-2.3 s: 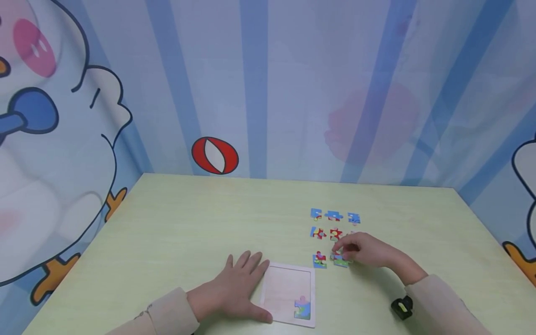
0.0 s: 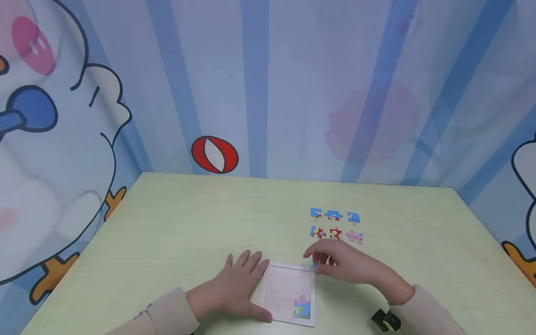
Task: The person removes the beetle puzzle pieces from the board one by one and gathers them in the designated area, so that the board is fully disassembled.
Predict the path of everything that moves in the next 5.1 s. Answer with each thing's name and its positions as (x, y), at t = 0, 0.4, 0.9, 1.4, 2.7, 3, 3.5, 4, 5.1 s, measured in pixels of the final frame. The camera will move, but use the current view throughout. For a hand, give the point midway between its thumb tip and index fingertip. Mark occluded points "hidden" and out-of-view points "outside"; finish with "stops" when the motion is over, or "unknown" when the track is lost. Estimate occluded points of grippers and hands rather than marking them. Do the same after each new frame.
green, blue and pink corner puzzle piece: (302, 308) (302, 308) (302, 308) (301, 308) (303, 309) (306, 303) (333, 278) (354, 262) hidden
right hand: (306, 256) (296, 279) (294, 293) (295, 298) (298, 296) (302, 288) (325, 267) (345, 253) unknown

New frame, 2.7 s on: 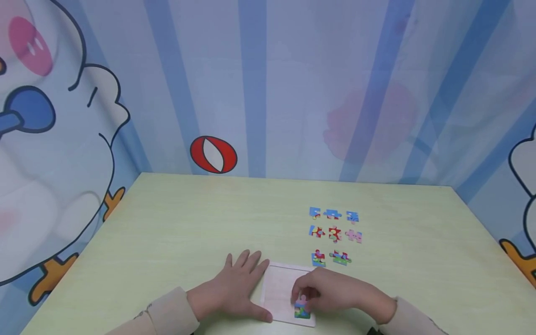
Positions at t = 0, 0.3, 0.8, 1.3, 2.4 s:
green, blue and pink corner puzzle piece: (302, 308) (306, 302) (332, 277) (353, 261) hidden
right hand: (297, 295) (301, 287) (324, 266) (343, 252) unknown

